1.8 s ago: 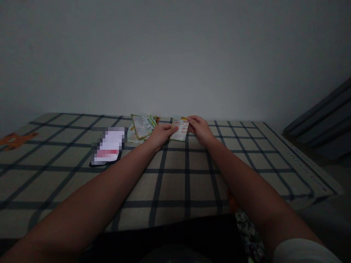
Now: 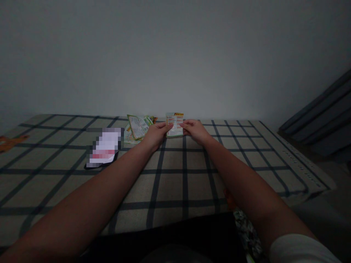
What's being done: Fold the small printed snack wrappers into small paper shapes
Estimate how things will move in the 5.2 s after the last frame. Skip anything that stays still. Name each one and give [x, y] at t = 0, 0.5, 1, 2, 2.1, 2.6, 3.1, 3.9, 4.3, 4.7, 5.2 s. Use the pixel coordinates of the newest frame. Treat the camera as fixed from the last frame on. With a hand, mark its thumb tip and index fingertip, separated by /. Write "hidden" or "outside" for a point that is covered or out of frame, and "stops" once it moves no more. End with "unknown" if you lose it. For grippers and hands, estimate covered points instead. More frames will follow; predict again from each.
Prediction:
small white printed snack wrapper with yellow and green edges: [175, 124] [174, 122] [175, 120] [173, 120] [172, 120] [178, 126] [178, 122] [173, 118] [173, 118] [174, 118] [171, 119]
left hand: [175, 124]/[175, 125] [172, 122]/[173, 123] [175, 124]/[175, 122] [173, 123]/[172, 122] [172, 122]/[171, 122] [175, 128]/[174, 128] [178, 128]/[178, 127] [176, 126]/[174, 127] [172, 120]/[169, 124] [168, 116]/[170, 122] [173, 122]/[173, 124]
right hand: [177, 125]/[180, 127] [178, 123]/[178, 124] [179, 123]/[182, 125] [179, 126]/[179, 124] [179, 126]/[178, 124] [180, 123]/[182, 124] [181, 119]/[185, 121] [179, 121]/[182, 122] [176, 126]/[177, 125] [177, 126]/[179, 125] [174, 127]/[176, 127]

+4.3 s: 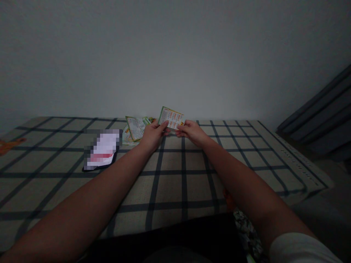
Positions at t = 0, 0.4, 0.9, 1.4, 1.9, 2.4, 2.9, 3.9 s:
small white printed snack wrapper with yellow and green edges: [172, 119] [173, 118] [169, 119] [165, 120] [171, 123] [175, 130] stops
left hand: [171, 121]/[168, 125] [167, 117]/[169, 123] [172, 123]/[171, 125] [167, 123]/[166, 125] [173, 123]/[173, 128] [176, 128]/[177, 131] [177, 128]/[176, 126] [174, 127]/[172, 124]

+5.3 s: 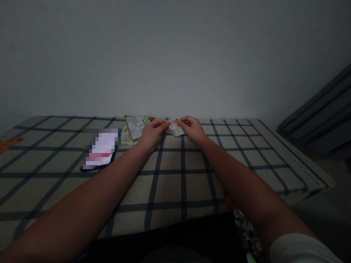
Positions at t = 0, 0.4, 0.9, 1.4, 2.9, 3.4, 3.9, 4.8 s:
small white printed snack wrapper with yellow and green edges: [176, 128] [174, 128] [175, 131] [173, 129] [175, 125] [176, 124] [173, 132] [173, 136]
left hand: [172, 123]/[169, 123] [172, 122]/[172, 123] [174, 125]/[173, 126] [171, 122]/[171, 125] [174, 125]/[172, 127] [176, 126]/[173, 131] [172, 124]/[172, 129] [172, 129]/[172, 133]
right hand: [175, 122]/[177, 124] [174, 123]/[177, 124] [175, 122]/[177, 124] [174, 123]/[175, 125] [177, 119]/[180, 124] [178, 117]/[181, 123] [173, 127]/[178, 130] [172, 129]/[175, 130]

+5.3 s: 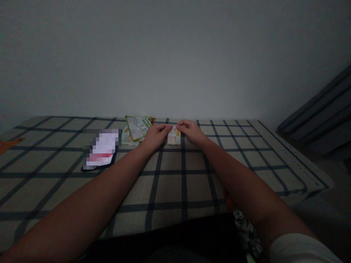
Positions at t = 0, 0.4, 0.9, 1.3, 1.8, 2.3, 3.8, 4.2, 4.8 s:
small white printed snack wrapper with yellow and green edges: [174, 135] [176, 130] [174, 128] [175, 126] [177, 123] [173, 122] [174, 133] [174, 130] [176, 129]
left hand: [174, 126]/[175, 129] [175, 125]/[176, 127] [174, 124]/[173, 127] [174, 126]/[174, 128] [175, 127]/[174, 127] [167, 119]/[172, 129] [176, 130]/[177, 130] [174, 128]/[175, 124] [173, 127]/[176, 126]
right hand: [175, 127]/[177, 128] [177, 123]/[180, 125] [176, 125]/[178, 126] [177, 121]/[178, 123] [179, 120]/[182, 122] [180, 124]/[177, 125] [175, 132]/[173, 134] [176, 127]/[174, 129] [179, 125]/[176, 127]

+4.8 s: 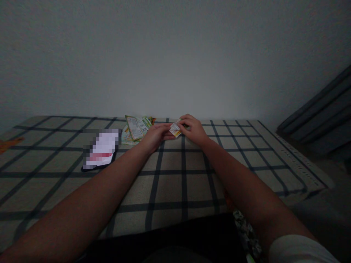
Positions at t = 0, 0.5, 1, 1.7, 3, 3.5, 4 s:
small white printed snack wrapper with yellow and green edges: [175, 129] [176, 128] [175, 128] [177, 127] [180, 134] [177, 126] [179, 125]
left hand: [173, 127]/[176, 126] [175, 125]/[176, 125] [174, 125]/[174, 124] [173, 125]/[174, 125] [176, 133]/[176, 137] [172, 128]/[173, 129] [175, 128]/[173, 133]
right hand: [179, 125]/[176, 127] [179, 123]/[178, 125] [176, 123]/[178, 121] [178, 120]/[185, 128] [178, 128]/[181, 132] [177, 120]/[179, 124] [177, 123]/[181, 128]

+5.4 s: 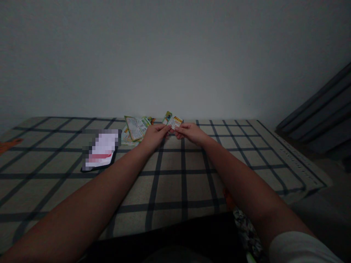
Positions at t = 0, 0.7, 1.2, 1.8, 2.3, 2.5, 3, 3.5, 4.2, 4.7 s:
small white printed snack wrapper with yellow and green edges: [173, 121] [172, 123] [174, 125] [175, 127] [175, 126] [175, 127] [176, 129] [178, 129] [178, 126] [176, 128]
left hand: [172, 126]/[173, 132] [172, 127]/[170, 134] [175, 130]/[172, 136] [176, 132]/[172, 138] [175, 128]/[172, 137] [175, 129]/[170, 138] [175, 130]/[172, 139] [174, 128]/[170, 138] [177, 131]/[176, 133] [177, 129]/[174, 135]
right hand: [173, 129]/[174, 132] [173, 130]/[175, 134] [175, 129]/[175, 130] [176, 128]/[176, 130] [175, 127]/[176, 128] [175, 129]/[175, 129] [177, 127]/[179, 129] [179, 126]/[182, 128] [178, 120]/[180, 126] [174, 129]/[175, 128]

